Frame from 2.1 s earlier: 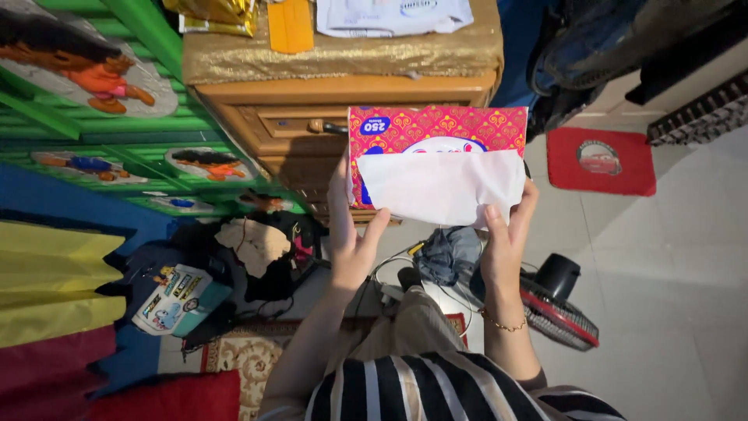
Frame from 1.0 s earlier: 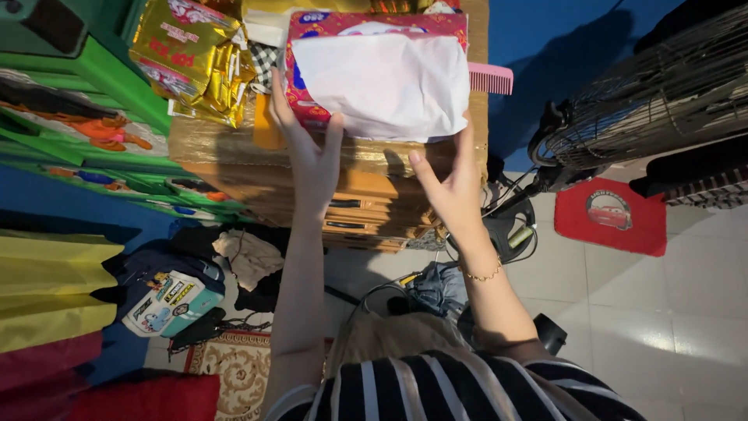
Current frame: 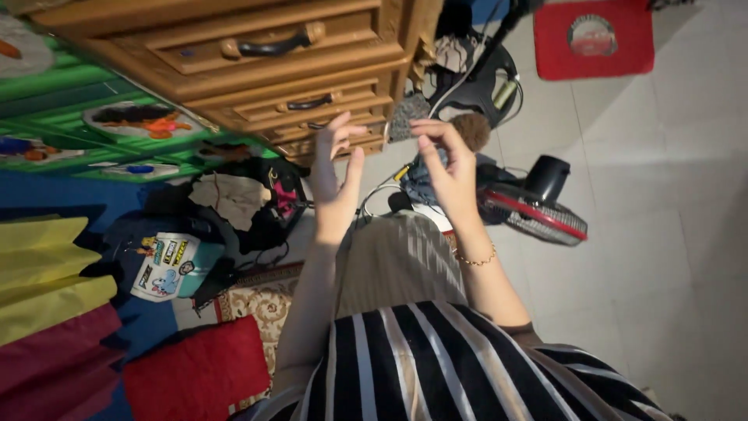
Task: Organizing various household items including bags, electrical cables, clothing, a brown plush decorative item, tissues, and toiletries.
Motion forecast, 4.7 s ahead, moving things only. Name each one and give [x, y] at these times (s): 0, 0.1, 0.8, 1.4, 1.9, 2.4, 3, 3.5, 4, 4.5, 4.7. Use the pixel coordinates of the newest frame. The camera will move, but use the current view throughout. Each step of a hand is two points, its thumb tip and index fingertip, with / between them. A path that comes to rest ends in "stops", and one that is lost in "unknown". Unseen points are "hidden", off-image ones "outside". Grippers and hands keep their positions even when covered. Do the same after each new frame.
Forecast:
left hand: [359, 150]/[347, 117] [373, 162]/[364, 133] [478, 189]/[481, 175] [589, 229]/[591, 215] [604, 261]/[604, 248] [698, 236]/[703, 224] outside outside [720, 15]/[712, 9] [672, 32]/[664, 29] [630, 54]/[622, 52]
right hand: [422, 139]/[416, 134] [423, 156]/[417, 153] [523, 182]/[512, 181] [651, 207]/[636, 208] [662, 244]/[648, 244] outside/[745, 228] outside outside outside outside/[677, 4] [638, 27]/[628, 30]

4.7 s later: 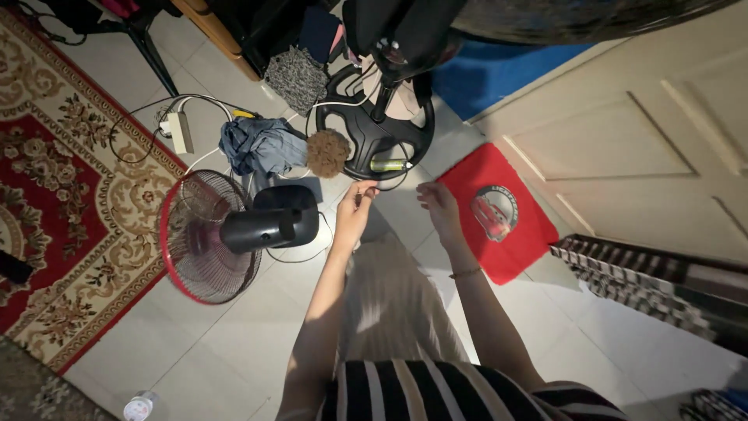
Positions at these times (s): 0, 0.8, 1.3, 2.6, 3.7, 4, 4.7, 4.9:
clear bottle with yellow-green label: [390, 166] [391, 160] [393, 160] [384, 178] [316, 248] [210, 295] [60, 349] [20, 351]
left hand: [371, 191]/[374, 185] [377, 160]/[377, 154] [387, 167]/[386, 151] [383, 192]/[377, 172] [312, 286]/[290, 257] [190, 355]/[160, 319] [23, 401]/[8, 358] outside
right hand: [427, 192]/[422, 186] [403, 165]/[403, 158] [402, 165]/[401, 154] [384, 180]/[391, 164] [317, 264]/[316, 233] [199, 318]/[201, 285] [2, 385]/outside outside

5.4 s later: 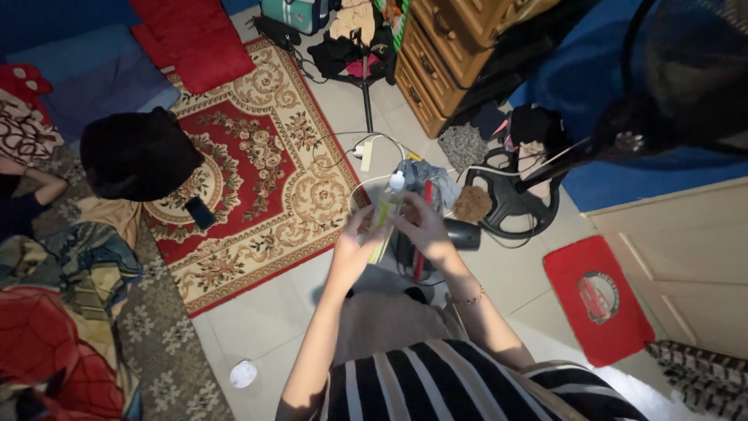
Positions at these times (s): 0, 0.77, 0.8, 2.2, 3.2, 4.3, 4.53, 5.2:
clear bottle with yellow-green label: [385, 216] [339, 155] [340, 148] outside outside outside outside outside
left hand: [383, 231]/[375, 206] [335, 166]/[331, 142] [336, 158]/[332, 134] outside outside outside outside outside
right hand: [394, 219]/[395, 197] [347, 170]/[352, 153] [348, 166]/[353, 148] outside outside outside outside outside

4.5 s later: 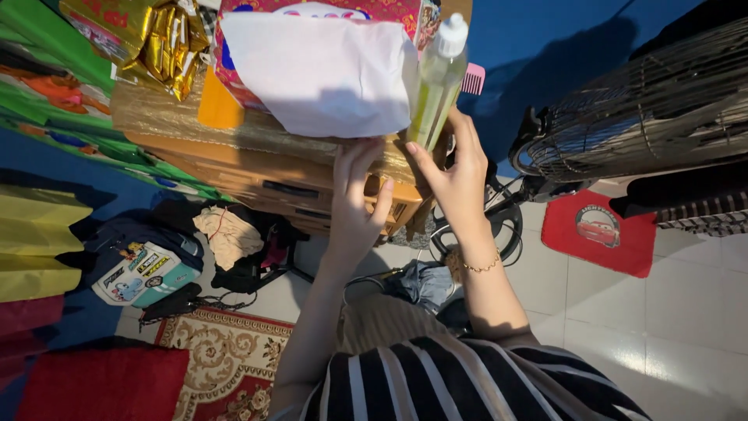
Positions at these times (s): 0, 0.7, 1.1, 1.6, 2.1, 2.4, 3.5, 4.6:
clear bottle with yellow-green label: [438, 84] [434, 120] stops
left hand: [388, 182]/[378, 147] [383, 229]/[374, 198] [389, 306]/[395, 291] [410, 353]/[414, 343] [478, 333]/[481, 324] [491, 300]/[492, 293] [453, 251]/[454, 250] [451, 256]/[453, 254]
right hand: [410, 145]/[440, 108] [434, 192]/[459, 165] [452, 278]/[453, 271] [454, 348]/[453, 341] [511, 329]/[509, 323] [512, 288]/[508, 285] [476, 263]/[477, 262] [474, 269]/[472, 262]

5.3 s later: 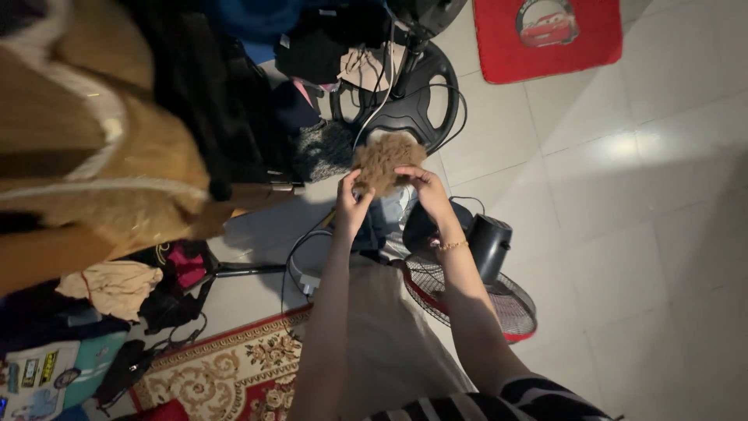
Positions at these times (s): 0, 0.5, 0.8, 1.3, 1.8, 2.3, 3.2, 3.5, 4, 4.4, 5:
fluffy brown pom-pom: [388, 164] [376, 225] [370, 285] [349, 383] outside outside hidden hidden hidden hidden hidden
left hand: [373, 188]/[358, 170] [358, 240]/[337, 215] [339, 286]/[319, 256] [312, 371]/[298, 325] outside/[184, 394] outside outside unknown
right hand: [409, 180]/[395, 171] [395, 257]/[371, 254] [391, 304]/[371, 295] [374, 412]/[374, 338] outside/[245, 416] outside outside unknown

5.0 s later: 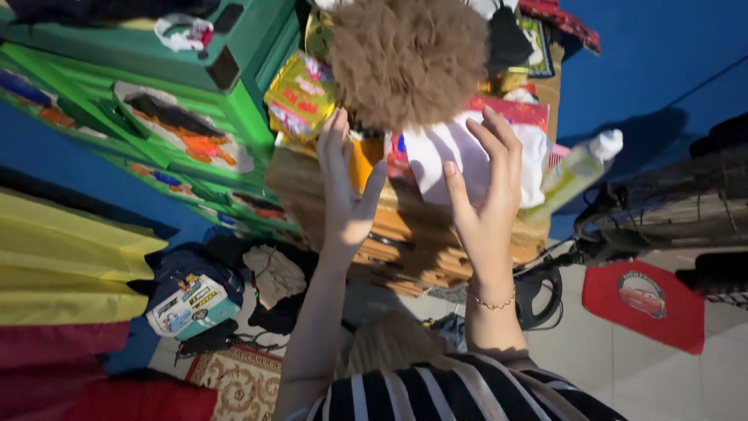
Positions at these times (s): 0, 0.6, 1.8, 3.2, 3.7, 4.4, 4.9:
yellow utility knife: [424, 327] [424, 327] [424, 327] [428, 328] [429, 329] [453, 350] [465, 372]
left hand: [382, 163]/[342, 116] [411, 333]/[391, 296] [443, 354]/[442, 350] [425, 334]/[426, 323] [432, 331]/[430, 325] [447, 357]/[448, 348] [459, 388]/[459, 373]
right hand: [449, 163]/[471, 125] [474, 328]/[484, 308] [471, 353]/[471, 352] [450, 324]/[450, 323] [448, 329]/[447, 326] [471, 342]/[468, 340] [471, 375]/[468, 370]

